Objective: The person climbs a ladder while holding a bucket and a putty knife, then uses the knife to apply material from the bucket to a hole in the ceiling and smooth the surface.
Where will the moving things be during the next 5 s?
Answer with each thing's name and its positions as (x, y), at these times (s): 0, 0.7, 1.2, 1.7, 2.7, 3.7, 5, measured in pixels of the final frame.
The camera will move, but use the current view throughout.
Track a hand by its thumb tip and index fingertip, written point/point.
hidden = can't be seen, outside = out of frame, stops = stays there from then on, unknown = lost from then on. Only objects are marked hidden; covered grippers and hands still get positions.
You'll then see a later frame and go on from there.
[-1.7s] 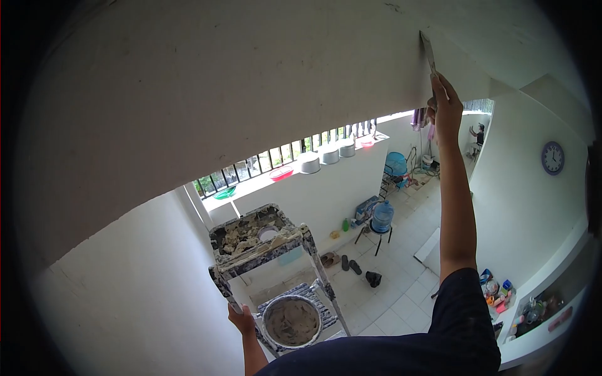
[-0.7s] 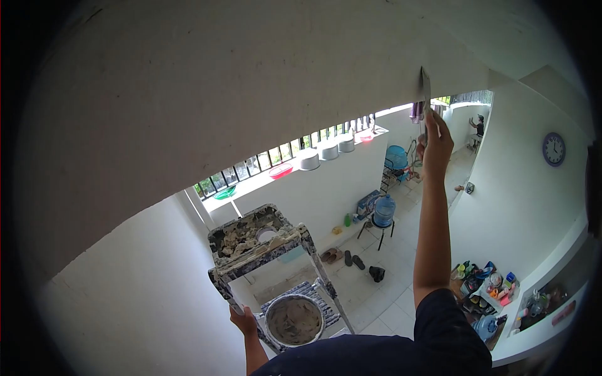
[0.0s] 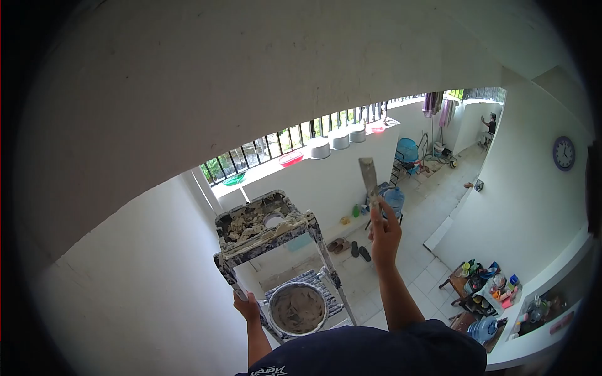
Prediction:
metal putty knife: (373, 193) (402, 168) (425, 146) (417, 116) (362, 200) (280, 210) (145, 181)
right hand: (372, 211)/(377, 201) (404, 348)/(409, 341) (412, 171)/(424, 154) (400, 132)/(418, 119) (347, 233)/(384, 190) (274, 291)/(277, 203) (184, 211)/(142, 182)

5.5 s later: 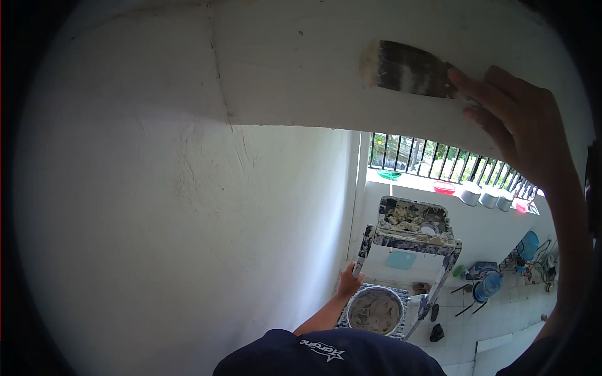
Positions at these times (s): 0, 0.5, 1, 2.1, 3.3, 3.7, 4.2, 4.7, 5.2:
metal putty knife: (442, 80) (426, 65) (423, 63) (404, 334) (386, 315) (382, 320) (385, 319) (389, 313) (398, 304)
left hand: (360, 273)/(357, 266) (361, 273)/(357, 267) (361, 274)/(356, 268) (361, 273)/(356, 268) (360, 272)/(356, 266) (359, 273)/(356, 266) (360, 273)/(357, 267) (360, 283)/(339, 274) (359, 323)/(340, 319)
right hand: (478, 113)/(456, 73) (462, 99)/(433, 57) (469, 93)/(434, 55) (410, 346)/(412, 330) (388, 320)/(390, 314) (385, 324)/(388, 319) (389, 324)/(390, 318) (396, 321)/(394, 308) (410, 315)/(403, 299)

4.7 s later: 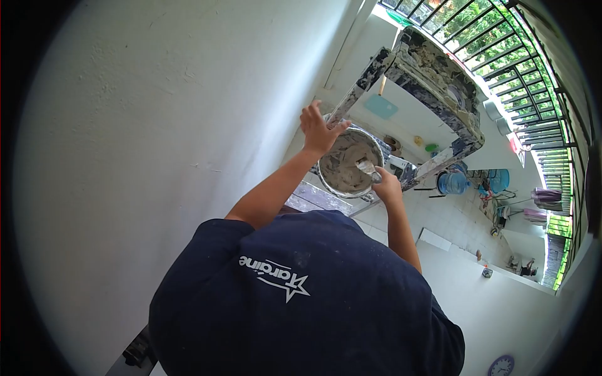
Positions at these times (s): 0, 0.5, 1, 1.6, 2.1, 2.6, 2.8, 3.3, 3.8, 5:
metal putty knife: (370, 171) (384, 165) (389, 169) (386, 178) (395, 180) (388, 191) (376, 200) (358, 201) (356, 193) (372, 190)
small bucket of plaster: (351, 163) (350, 162) (366, 162) (370, 165) (366, 167) (365, 169) (363, 173) stops
left hand: (347, 123)/(320, 104) (331, 171)/(310, 161) (345, 149)/(341, 141) (351, 149)/(351, 140) (352, 141)/(350, 136) (348, 144)/(352, 135) (347, 154)/(350, 142) (350, 148)/(350, 139) stops
right hand: (376, 185)/(377, 167) (394, 187)/(392, 162) (392, 184)/(391, 165) (388, 195)/(392, 175) (390, 189)/(398, 177) (384, 203)/(390, 187) (375, 206)/(381, 195) (360, 202)/(359, 210) (366, 195)/(367, 202) (374, 198)/(377, 189)

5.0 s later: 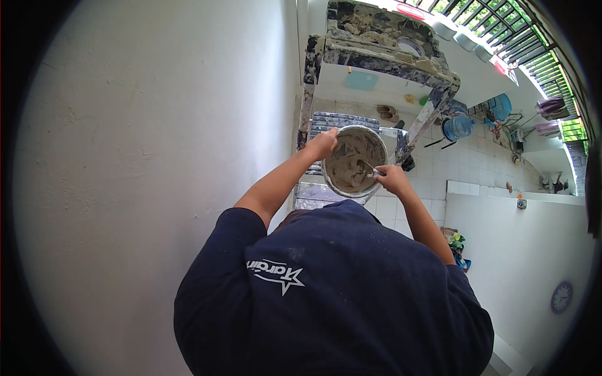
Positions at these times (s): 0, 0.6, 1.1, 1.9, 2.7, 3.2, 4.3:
metal putty knife: (371, 171) (362, 187) (358, 187) (355, 159) (350, 168) (370, 157) (353, 167)
left hand: (335, 139)/(333, 135) (332, 136)/(331, 134) (335, 138)/(337, 129) (332, 135)/(331, 129) (325, 138)/(323, 130) (341, 147)/(336, 135) (320, 100)/(314, 99)
right hand: (376, 178)/(376, 169) (361, 189)/(365, 185) (365, 185)/(362, 184) (365, 167)/(360, 160) (356, 168)/(357, 165) (373, 165)/(377, 158) (361, 175)/(361, 176)

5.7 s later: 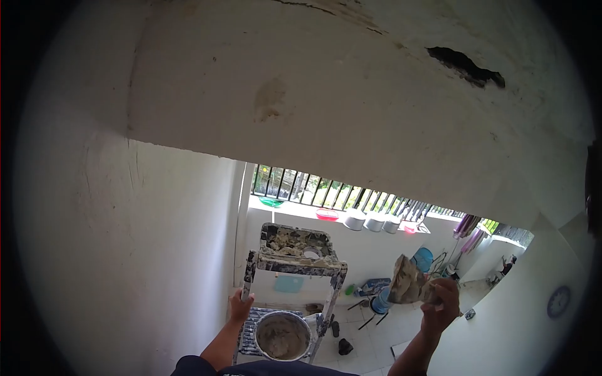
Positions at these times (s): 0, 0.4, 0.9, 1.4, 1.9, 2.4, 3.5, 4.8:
metal putty knife: (417, 286) (472, 140) (416, 61) (432, 50) (454, 66) (471, 96) (423, 64) (382, 100)
right hand: (415, 309)/(435, 287) (517, 181)/(531, 156) (461, 81)/(466, 32) (403, 11)/outside (462, 76)/(474, 63) (479, 124)/(520, 139) (443, 76)/(454, 51) (375, 125)/(376, 99)

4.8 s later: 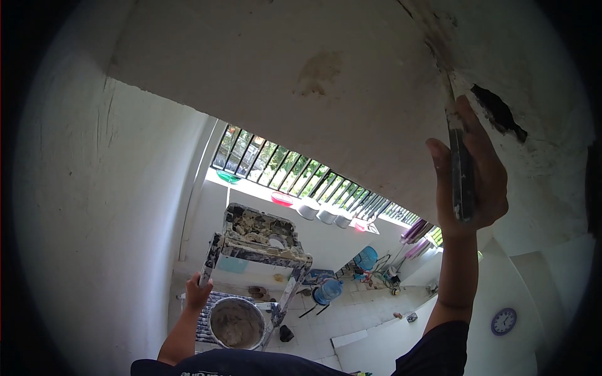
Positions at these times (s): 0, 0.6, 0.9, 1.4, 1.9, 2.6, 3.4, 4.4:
metal putty knife: (454, 127) (457, 126) (454, 140) (497, 90) (471, 35) (495, 188) (302, 264) (269, 292)
right hand: (429, 143)/(462, 128) (436, 164)/(458, 130) (431, 178)/(454, 149) (498, 106)/(515, 85) (481, 47)/(488, 23) (484, 205)/(502, 205) (321, 282)/(318, 280) (268, 307)/(273, 299)

